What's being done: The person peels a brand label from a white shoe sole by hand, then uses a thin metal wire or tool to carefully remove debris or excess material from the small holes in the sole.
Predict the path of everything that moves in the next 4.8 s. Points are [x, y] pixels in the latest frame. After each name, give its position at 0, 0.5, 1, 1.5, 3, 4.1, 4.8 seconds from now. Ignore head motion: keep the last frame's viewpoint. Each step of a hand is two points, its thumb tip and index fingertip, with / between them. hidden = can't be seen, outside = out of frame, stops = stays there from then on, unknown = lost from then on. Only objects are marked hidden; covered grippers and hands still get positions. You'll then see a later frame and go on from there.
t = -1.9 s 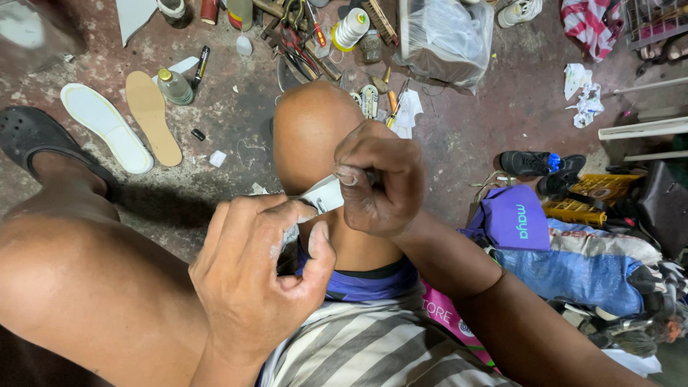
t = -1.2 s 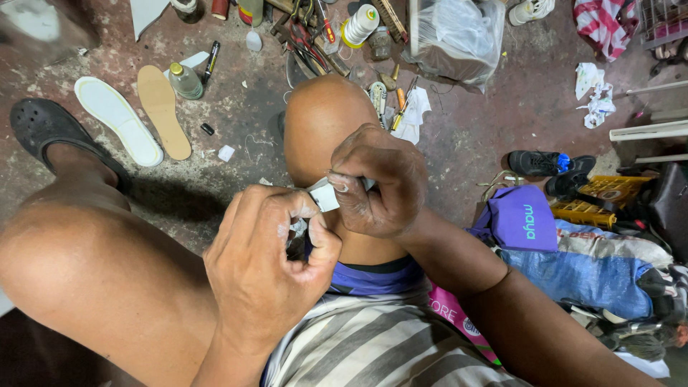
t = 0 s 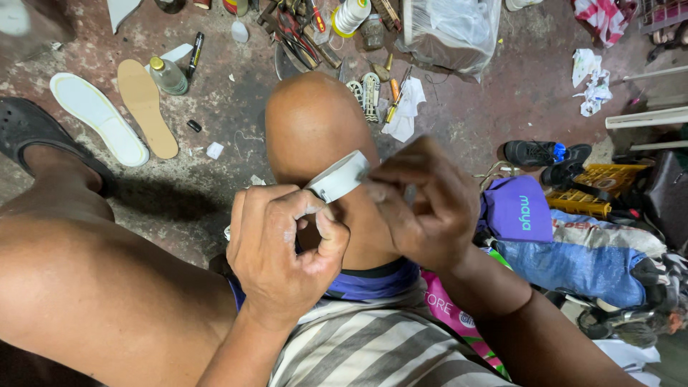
metal razor blade: [371, 180] [366, 199] [365, 200] [361, 197] stops
left hand: [319, 202]/[310, 199] [337, 202]/[329, 199] [342, 202]/[332, 198] [344, 200]/[334, 195] stops
right hand: [369, 176]/[380, 167] [366, 203]/[368, 184] [363, 207]/[383, 192] [359, 206]/[380, 188] [363, 199]/[382, 186] [362, 201]/[377, 187] [361, 202]/[376, 186]

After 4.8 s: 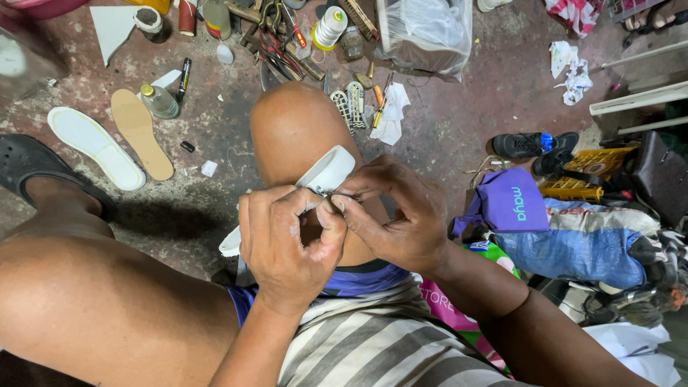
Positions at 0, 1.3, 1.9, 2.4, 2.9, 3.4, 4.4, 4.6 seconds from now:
white shoe sole with brand lettering: [290, 202] [289, 201] [286, 202] [287, 202] [294, 199] [305, 187] [311, 192] [311, 188]
metal razor blade: [338, 193] [337, 194] [338, 195] [339, 195] [321, 146] [308, 150] stops
right hand: [338, 201]/[348, 184] [336, 201]/[347, 188] [338, 202]/[345, 185] [340, 202]/[347, 183] [322, 152]/[337, 138] [303, 154]/[320, 138] [301, 154]/[321, 137] [313, 153]/[334, 133]

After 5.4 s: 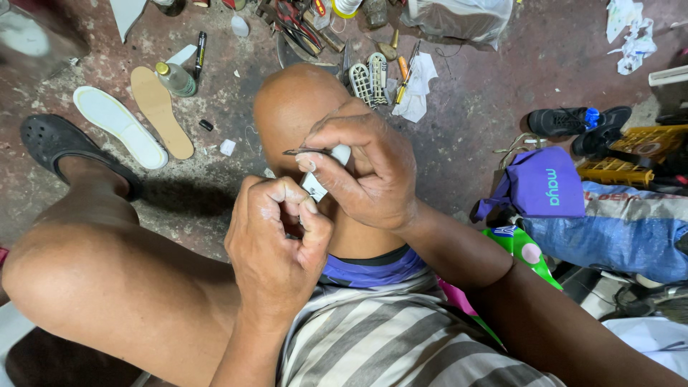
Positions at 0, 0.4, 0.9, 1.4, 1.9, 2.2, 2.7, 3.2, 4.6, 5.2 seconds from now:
white shoe sole with brand lettering: [310, 193] [317, 194] [326, 208] [325, 211] [330, 214] [331, 219] stops
metal razor blade: [302, 152] [301, 139] [289, 130] [283, 136] [287, 134] [340, 143] [343, 188] [340, 192] [344, 184] [330, 150]
left hand: [310, 201]/[296, 197] [312, 201]/[299, 194] [323, 212]/[308, 203] [322, 208]/[299, 196] [324, 200]/[309, 198] [319, 202]/[310, 199] [320, 203]/[309, 200] [320, 203]/[309, 201] [318, 204]/[309, 201] [313, 203]/[302, 201]
right hand: [307, 155]/[318, 138] [306, 146]/[317, 122] [294, 143]/[302, 123] [289, 146]/[295, 128] [297, 141]/[300, 118] [337, 156]/[347, 130] [345, 198]/[347, 171] [340, 199]/[338, 171] [349, 196]/[345, 170] [333, 162]/[337, 137]

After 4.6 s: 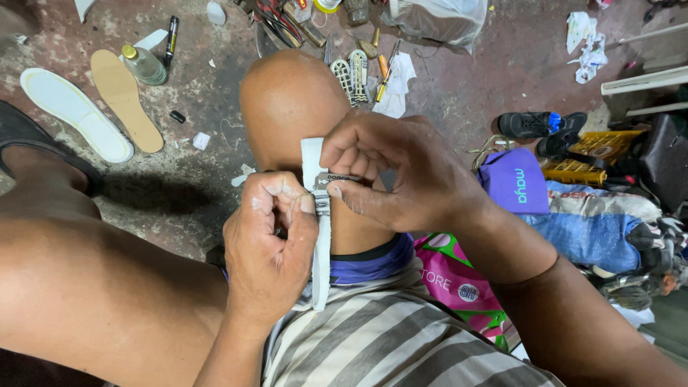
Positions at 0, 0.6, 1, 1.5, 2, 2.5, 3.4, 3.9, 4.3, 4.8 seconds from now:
white shoe sole with brand lettering: [321, 220] [320, 216] [320, 219] [320, 222] [319, 223] [297, 212] [129, 264] [130, 262] [136, 255] [136, 254]
metal razor blade: [335, 178] [321, 143] [303, 136] [301, 140] [301, 142] [308, 128] [282, 196] [281, 196] [285, 204] [283, 203]
left hand: [307, 200]/[298, 196] [302, 198]/[291, 196] [303, 198]/[289, 194] [291, 195]/[285, 194] [288, 196]/[276, 192] [312, 221]/[284, 197] [219, 254]/[206, 209] [224, 246]/[217, 201] [230, 244]/[219, 199] [230, 245]/[222, 198]
right hand: [340, 191]/[336, 163] [324, 156]/[328, 129] [305, 148]/[308, 121] [306, 154]/[307, 127] [307, 155]/[307, 125] [317, 148]/[319, 117] [298, 201]/[297, 187] [290, 195]/[288, 185] [292, 202]/[291, 189] [292, 202]/[288, 189]

